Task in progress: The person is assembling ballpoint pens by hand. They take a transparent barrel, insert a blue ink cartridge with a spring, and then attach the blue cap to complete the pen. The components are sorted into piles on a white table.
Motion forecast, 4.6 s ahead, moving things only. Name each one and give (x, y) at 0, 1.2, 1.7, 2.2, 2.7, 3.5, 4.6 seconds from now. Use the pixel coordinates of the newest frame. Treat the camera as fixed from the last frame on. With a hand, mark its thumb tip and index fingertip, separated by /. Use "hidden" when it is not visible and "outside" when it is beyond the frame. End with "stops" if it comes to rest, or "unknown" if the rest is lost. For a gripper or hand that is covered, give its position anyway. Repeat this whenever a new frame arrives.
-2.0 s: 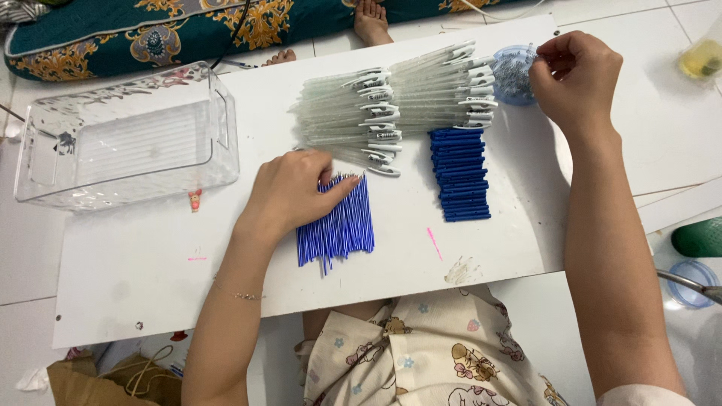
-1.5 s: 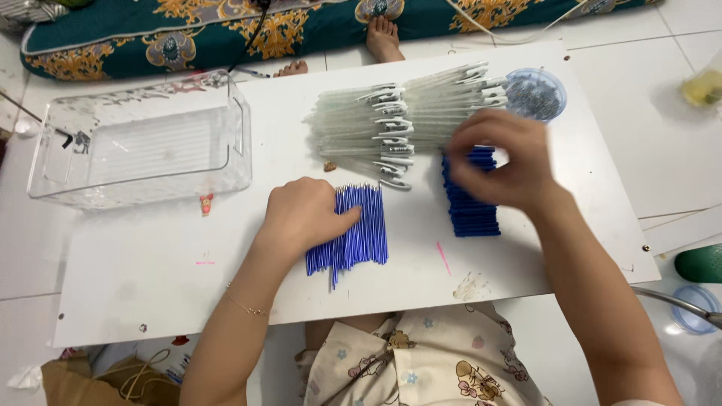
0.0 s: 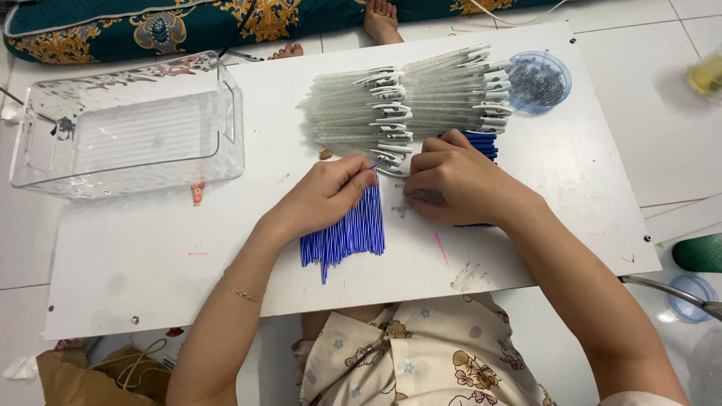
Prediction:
left hand: (367, 172)/(370, 190) (368, 174)/(372, 190) (371, 187)/(381, 197) (364, 179)/(380, 184) (354, 169)/(364, 175) (356, 167)/(356, 180) (368, 179)/(373, 181)
right hand: (411, 202)/(413, 198) (408, 183)/(405, 180) (399, 170)/(400, 172) (390, 173)/(386, 159) (405, 177)/(411, 172) (475, 139)/(465, 127) (404, 161)/(399, 166)

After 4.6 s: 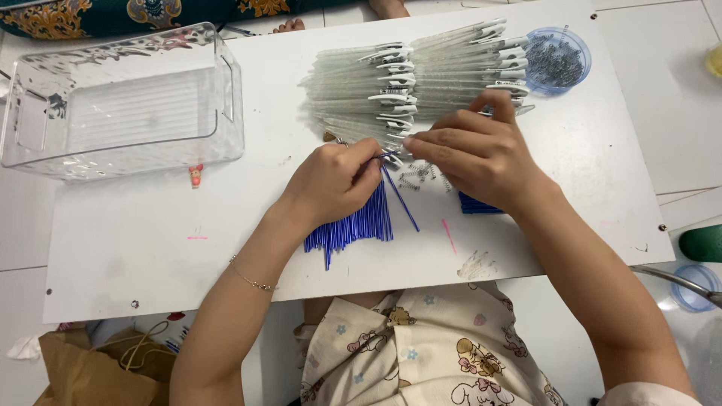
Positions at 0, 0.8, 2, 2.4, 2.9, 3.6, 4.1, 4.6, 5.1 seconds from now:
blue ink cartridge: (368, 161) (362, 206) hidden hidden hidden hidden hidden hidden hidden
dark blue pen cap: hidden hidden (476, 212) (477, 224) (486, 150) (473, 161) (448, 157) (455, 146) (447, 158)
left hand: (374, 162)/(379, 164) (347, 173)/(409, 153) (380, 166)/(373, 162) (377, 163)/(370, 166) (389, 151)/(389, 163) (384, 149)/(377, 163) (379, 150)/(373, 163) (372, 146)/(373, 153) (380, 157)/(385, 159)
right hand: (413, 143)/(408, 149) (399, 190)/(400, 176) (485, 217)/(476, 222) (494, 225)/(485, 227) (487, 153)/(494, 155) (460, 165)/(463, 159) (443, 162)/(443, 148) (456, 148)/(461, 139) (457, 139)/(451, 158)

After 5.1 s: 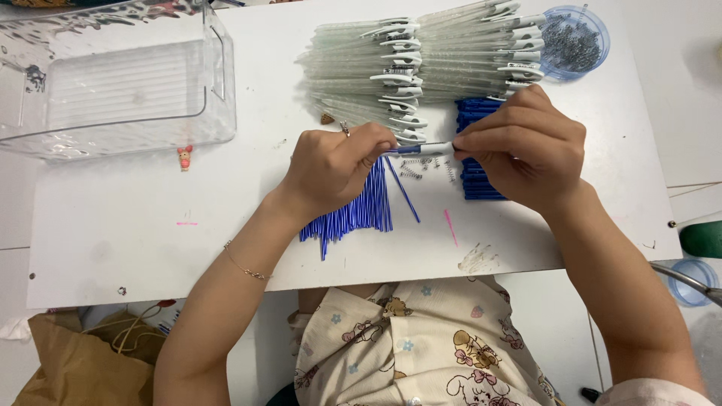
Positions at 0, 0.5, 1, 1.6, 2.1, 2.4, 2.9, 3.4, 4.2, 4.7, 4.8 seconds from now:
clear pen barrel with white clip: (391, 150) (262, 41) (180, 76) (182, 82) stops
blue ink cartridge: (403, 188) (403, 188) (403, 188) (407, 202) (426, 189) (436, 197) (439, 198) (433, 200) (450, 161) (451, 159) (456, 155)
left hand: (383, 143)/(388, 146) (251, 55)/(264, 39) (150, 54)/(140, 53) (409, 207)/(400, 216) (448, 232)/(423, 244) (450, 249)/(425, 258) (452, 253)/(424, 258) (426, 198)/(438, 199) (384, 139)/(390, 147) (378, 140)/(391, 141) (364, 132)/(395, 136)
right hand: (467, 126)/(460, 146) (441, 144)/(452, 147) (446, 162)/(451, 164) (453, 169)/(455, 183) (437, 160)/(436, 172) (457, 127)/(446, 161) (452, 135)/(443, 171) (447, 151)/(435, 164) (461, 115)/(457, 134) stops

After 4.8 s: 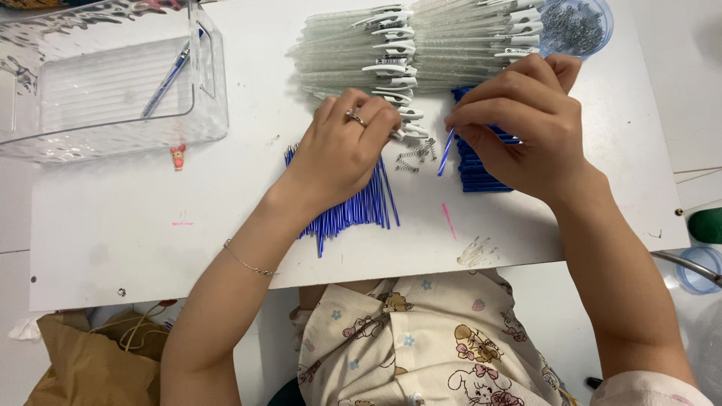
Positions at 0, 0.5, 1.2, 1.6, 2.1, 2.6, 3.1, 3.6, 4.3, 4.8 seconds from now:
blue ink cartridge: (448, 147) (514, 103) hidden hidden hidden hidden hidden hidden hidden hidden
clear pen barrel with white clip: (378, 123) (385, 147) (360, 125) (375, 131) (373, 133) (368, 135) (366, 139) (363, 143) (352, 141) (353, 148)
dark blue pen cap: hidden hidden (482, 191) (482, 193) (477, 209) (462, 145) (452, 135) (440, 140) (451, 141) (440, 154)
left hand: (358, 125)/(390, 128) (407, 144)/(398, 141) (371, 129)/(373, 100) (379, 138)/(385, 116) (376, 141)/(379, 126) (384, 127)/(403, 131) (393, 125)/(402, 137) (398, 131)/(403, 140) (391, 127)/(385, 135) (396, 144)/(383, 161)
right hand: (456, 106)/(454, 124) (459, 125)/(474, 114) (488, 199)/(482, 201) (490, 200)/(481, 206) (494, 206)/(489, 215) (464, 143)/(462, 144) (451, 133)/(454, 135) (440, 140)/(434, 143) (432, 148)/(444, 136) (424, 163)/(432, 155)

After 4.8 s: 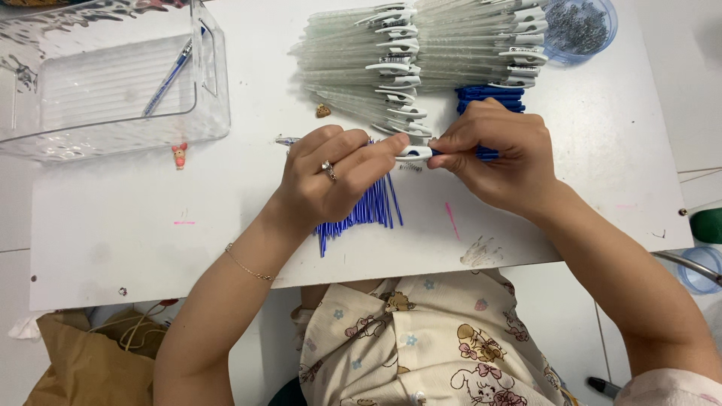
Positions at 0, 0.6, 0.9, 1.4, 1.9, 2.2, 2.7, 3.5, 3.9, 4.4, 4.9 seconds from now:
clear pen barrel with white clip: (357, 147) (362, 145) (351, 143) (158, 87) (177, 89) stops
dark blue pen cap: (442, 152) (447, 149) (440, 149) (329, 107) (210, 62) stops
blue ink cartridge: (396, 196) (396, 196) (396, 196) (396, 196) (396, 196) (402, 199) (402, 203) (405, 215) (407, 219) (405, 219) (405, 229)
small metal spring: hidden hidden hidden hidden hidden hidden hidden (416, 163) (422, 184) (417, 196) hidden
left hand: (400, 143)/(387, 159) (376, 141)/(360, 171) (387, 136)/(371, 176) (176, 59)/(180, 79) (336, 120)/(341, 110) (403, 202)/(393, 200) (395, 212)/(389, 216) (392, 242)/(390, 248) (390, 246)/(388, 252) (391, 243)/(389, 249) (383, 124)/(382, 103)
right hand: (427, 162)/(435, 154) (434, 152)/(449, 147) (455, 143)/(450, 151) (453, 118)/(436, 126) (442, 149)/(435, 157) (453, 147)/(442, 160) (440, 151)/(440, 159) (431, 159)/(420, 162) (431, 161)/(423, 178) (430, 174)/(420, 194) (416, 195)/(413, 198)

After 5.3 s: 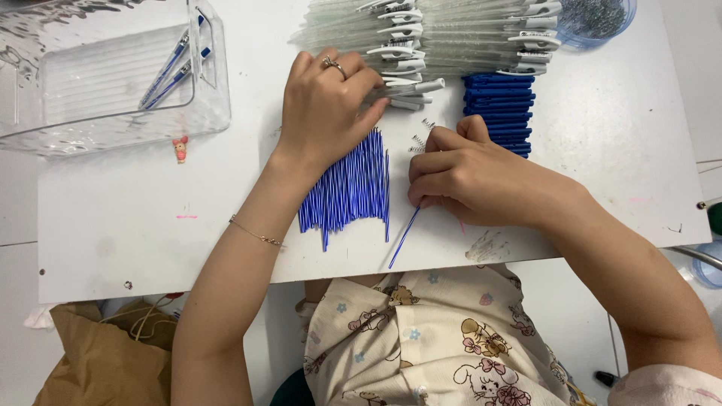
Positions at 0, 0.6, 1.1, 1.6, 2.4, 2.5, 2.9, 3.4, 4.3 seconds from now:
blue ink cartridge: (407, 229) (403, 200) (410, 150) (402, 117) (401, 105) (400, 105) (407, 126) (417, 146) (362, 109)
clear pen barrel with white clip: (386, 91) (374, 104) (380, 112) (397, 128) stops
dark blue pen cap: hidden hidden hidden hidden (499, 185) (502, 185) (489, 168) (484, 116) (491, 83)
small metal spring: hidden hidden hidden hidden (425, 73) (426, 72) (437, 100) (451, 127) hidden
left hand: (384, 95)/(372, 87) (378, 114)/(373, 90) (419, 135)/(418, 115) (401, 141)/(399, 158) (393, 130)/(387, 147) (392, 130)/(386, 146) (399, 140)/(393, 156) (406, 157)/(408, 164) (359, 112)/(373, 112)
right hand: (415, 201)/(419, 202) (423, 165)/(424, 175) (451, 101)/(446, 122) (471, 150)/(476, 138) (485, 188)/(499, 199) (500, 193)/(503, 195) (481, 171)/(487, 167) (490, 102)/(493, 113) (492, 83)/(488, 80)

